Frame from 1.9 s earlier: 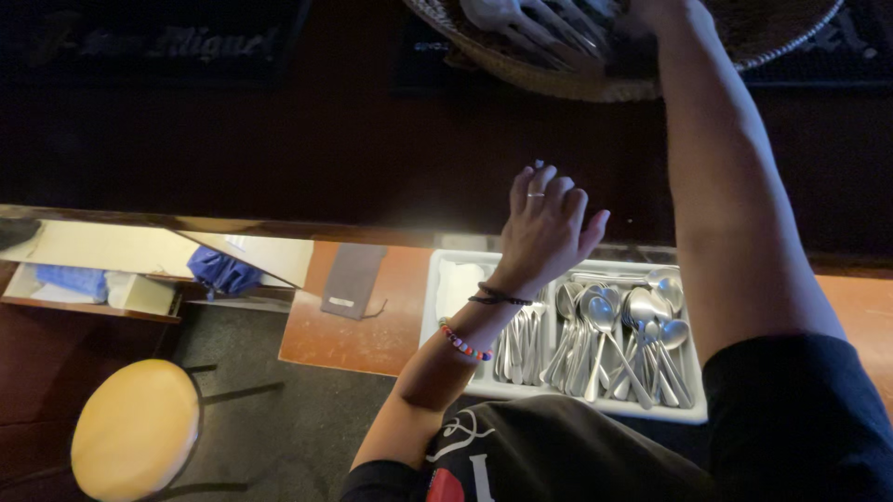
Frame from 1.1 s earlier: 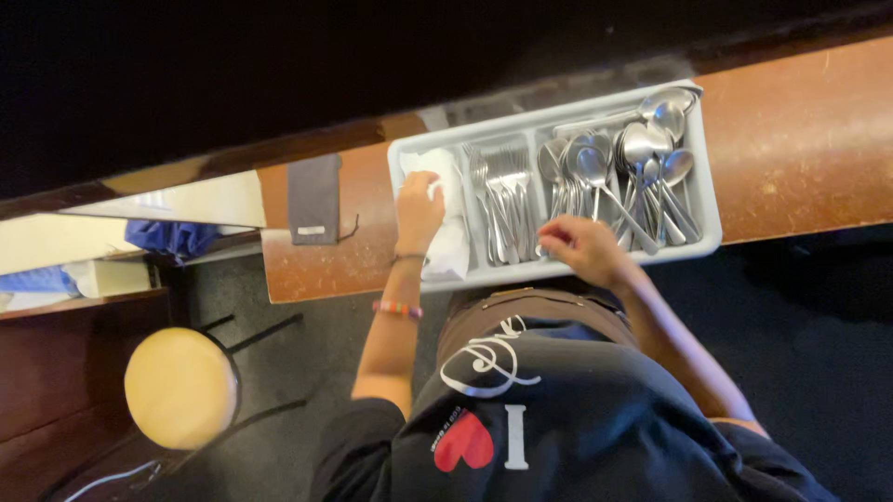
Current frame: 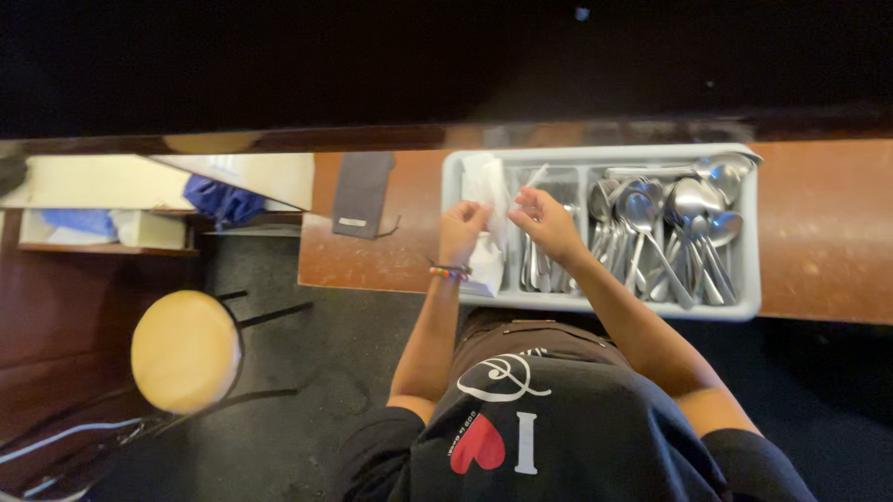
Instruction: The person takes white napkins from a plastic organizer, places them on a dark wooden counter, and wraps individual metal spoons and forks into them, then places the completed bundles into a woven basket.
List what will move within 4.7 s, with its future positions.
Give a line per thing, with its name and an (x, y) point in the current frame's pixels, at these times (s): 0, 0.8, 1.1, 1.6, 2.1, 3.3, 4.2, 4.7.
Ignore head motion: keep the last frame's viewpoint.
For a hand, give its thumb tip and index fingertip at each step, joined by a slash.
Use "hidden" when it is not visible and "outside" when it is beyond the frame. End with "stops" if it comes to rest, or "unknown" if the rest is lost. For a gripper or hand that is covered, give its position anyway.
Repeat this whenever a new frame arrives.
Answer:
narrow folded white napkin: hidden hidden hidden hidden hidden (478, 162) (355, 75) (355, 75)
folded white paper napkin: (502, 206) (545, 211) (543, 218) (516, 215) (521, 232) (511, 218) (554, 64) (559, 66)
left hand: (489, 206)/(489, 212) (508, 194)/(513, 194) (538, 226)/(560, 195) (468, 251)/(505, 181) (459, 254)/(503, 167) (528, 207)/(476, 104) (508, 36)/(552, 21) (526, 49)/(539, 44)
right hand: (514, 214)/(523, 190) (564, 207)/(558, 209) (547, 262)/(572, 225) (527, 268)/(530, 247) (544, 253)/(535, 248) (546, 201)/(523, 204) (570, 54)/(566, 55) (575, 41)/(576, 39)

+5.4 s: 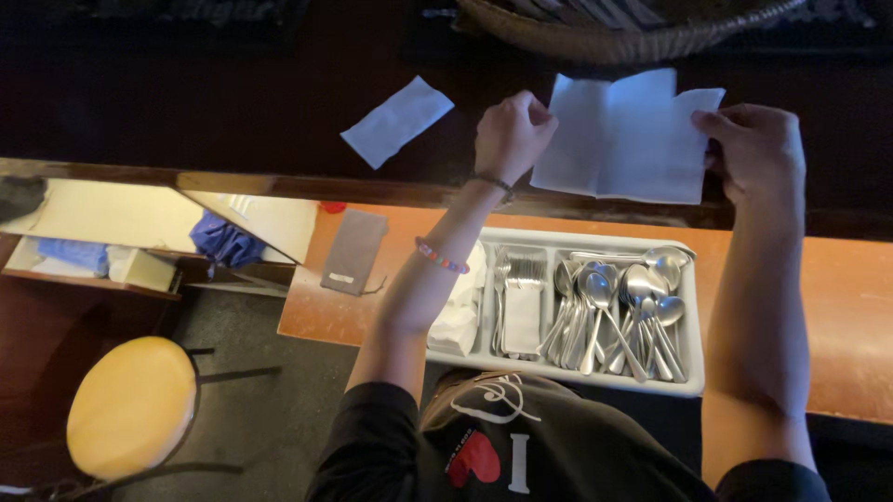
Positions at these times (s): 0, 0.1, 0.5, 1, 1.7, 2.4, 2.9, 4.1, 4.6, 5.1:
white paper napkin: (593, 137) (597, 141) (611, 142) (587, 132) stops
white paper napkin: hidden hidden hidden hidden (663, 91) (597, 179) (557, 212) (565, 231) (569, 232) (621, 170)
folded white paper napkin: (681, 146) (683, 150) (731, 150) (716, 157) (763, 131) stops
left hand: (552, 120)/(540, 120) (552, 124)/(540, 121) (618, 146)/(616, 113) (686, 136)/(694, 109) (653, 65)/(636, 45) (560, 180)/(557, 150) (529, 219)/(535, 219) (539, 247)/(544, 237) (554, 255)/(552, 242) (601, 192)/(605, 184)
right hand: (697, 120)/(699, 125) (714, 120)/(715, 123) (767, 118)/(763, 125) (723, 123)/(713, 125) (798, 107)/(799, 109) (645, 169)/(644, 173) (571, 227)/(579, 210) (563, 254)/(556, 249) (561, 259)/(562, 250) (626, 196)/(619, 200)

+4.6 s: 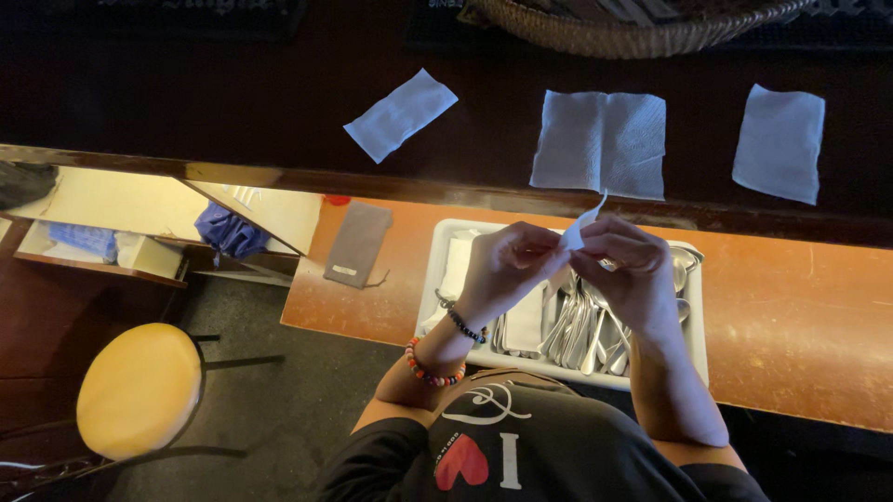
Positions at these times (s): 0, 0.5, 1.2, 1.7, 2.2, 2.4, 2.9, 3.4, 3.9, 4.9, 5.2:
white paper napkin: (578, 233) (631, 169) (672, 146) (608, 152) (627, 138) (628, 137) (623, 131) (686, 97) (634, 102) (620, 132) (634, 129)
left hand: (562, 256)/(560, 242) (612, 192)/(616, 184) (610, 106)/(612, 114) (563, 108)/(551, 116) (558, 124)/(555, 115) (558, 126)/(552, 112) (560, 121)/(567, 106) (646, 205)/(624, 140) (610, 235)/(610, 168) (564, 207)/(555, 194) (626, 135)/(614, 89)
right hand: (569, 260)/(570, 251) (638, 197)/(630, 201) (740, 117)/(746, 124) (656, 139)/(687, 113) (672, 119)/(667, 112) (673, 124)/(666, 113) (659, 133)/(663, 113) (717, 74)/(687, 54) (638, 98)/(638, 68) (632, 132)/(629, 105) (637, 130)/(633, 104)

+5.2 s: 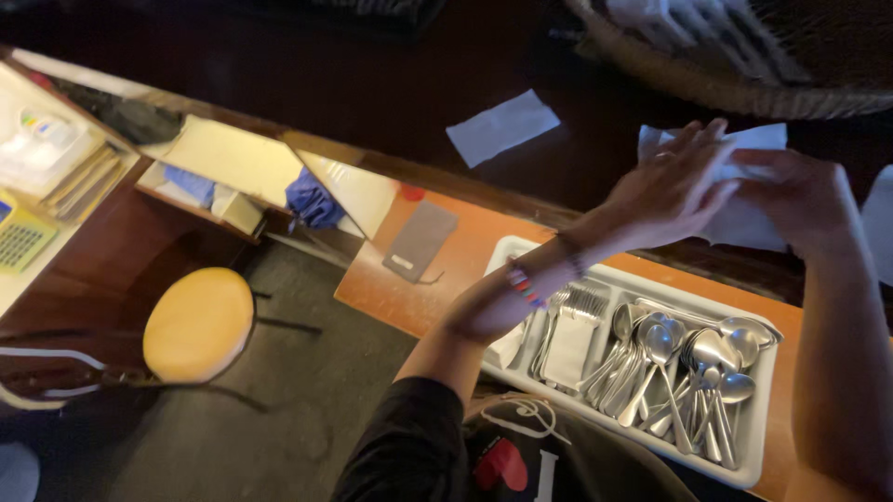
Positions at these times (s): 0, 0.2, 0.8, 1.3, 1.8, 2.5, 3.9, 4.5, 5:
white paper napkin: (733, 188) (735, 186) (675, 182) (665, 212) stops
white paper napkin: hidden hidden hidden hidden hidden hidden outside (889, 217) (776, 212)
folded white paper napkin: (879, 223) (879, 223) (879, 223) (879, 223) (879, 223) (850, 268) outside outside outside
left hand: (729, 189)/(727, 142) (729, 205)/(712, 146) (675, 227)/(674, 151) (663, 240)/(661, 153) (664, 256)/(661, 159) (822, 268)/(839, 217) outside outside (788, 216)/(791, 213)
right hand: (738, 189)/(739, 162) (765, 186)/(779, 164) (669, 240)/(715, 173) (650, 261)/(689, 195) (659, 256)/(685, 205) (860, 290)/outside outside outside (881, 210)/(824, 219)

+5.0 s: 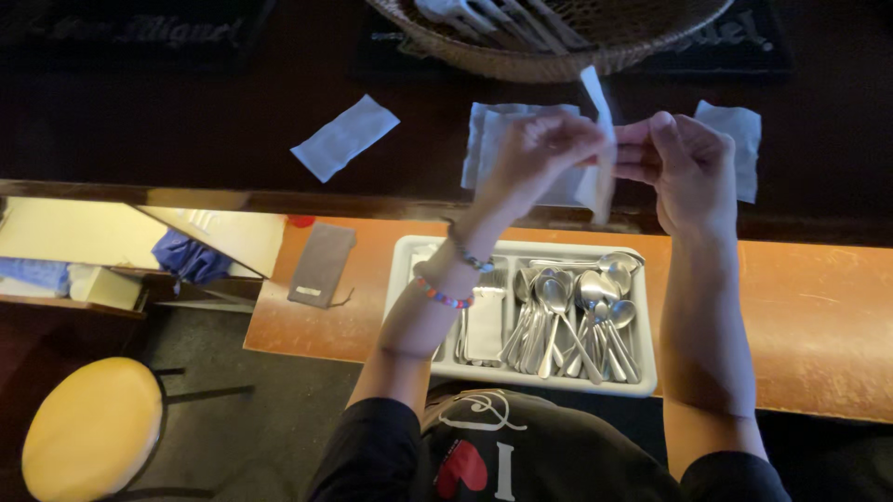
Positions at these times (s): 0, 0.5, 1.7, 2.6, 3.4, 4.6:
white paper napkin: (603, 142) (586, 114) (562, 153) (561, 171) stops
metal spoon and fork: hidden hidden hidden (559, 323) (502, 298) (605, 150)
left hand: (602, 143)/(605, 140) (524, 103)/(522, 108) (532, 162)/(531, 119) (498, 267)/(485, 258) (478, 255)/(469, 255) (515, 120)/(491, 104)
right hand: (657, 121)/(626, 139) (638, 105)/(631, 122) (615, 161)/(639, 139) (566, 315)/(571, 315) (505, 298)/(502, 300) (581, 160)/(546, 149)

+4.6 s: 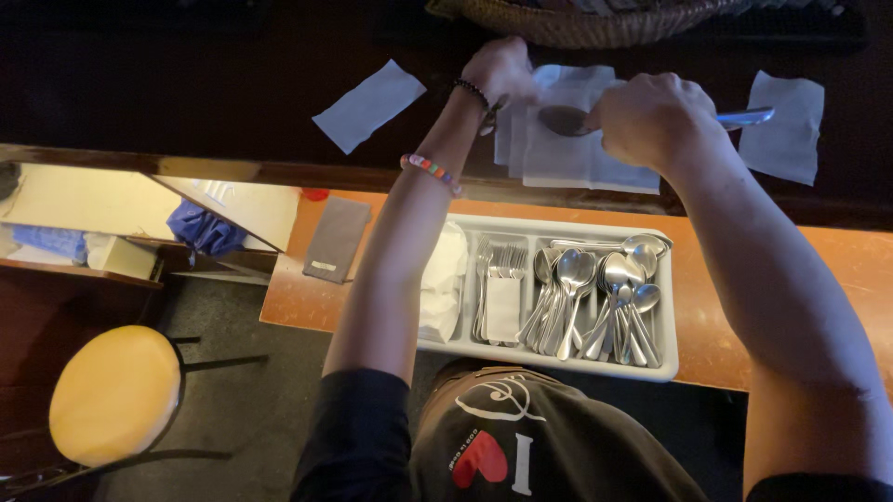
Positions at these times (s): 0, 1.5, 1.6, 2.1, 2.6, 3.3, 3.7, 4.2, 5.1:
white paper napkin: (586, 146) (620, 161) (619, 203) (583, 262) (571, 258) (533, 277) (523, 279) (533, 291) (523, 270)
metal spoon and fork: (649, 120) (614, 224) (590, 268) (565, 308) (558, 310) (524, 316) (516, 315) (519, 315) (508, 304)
left hand: (545, 88)/(518, 70) (592, 168)/(574, 158) (598, 200)/(588, 198) (592, 250)/(580, 238) (570, 247)/(562, 233) (530, 267)/(527, 260) (520, 281)/(517, 270) (512, 270)/(512, 264) (496, 262)/(492, 257)
right hand: (621, 130)/(582, 119) (613, 225)/(612, 228) (593, 264)/(594, 267) (567, 298)/(565, 302) (557, 304)/(555, 308) (525, 310)/(525, 316) (530, 309)/(542, 296) (571, 289)/(581, 260) (534, 272)/(535, 239)

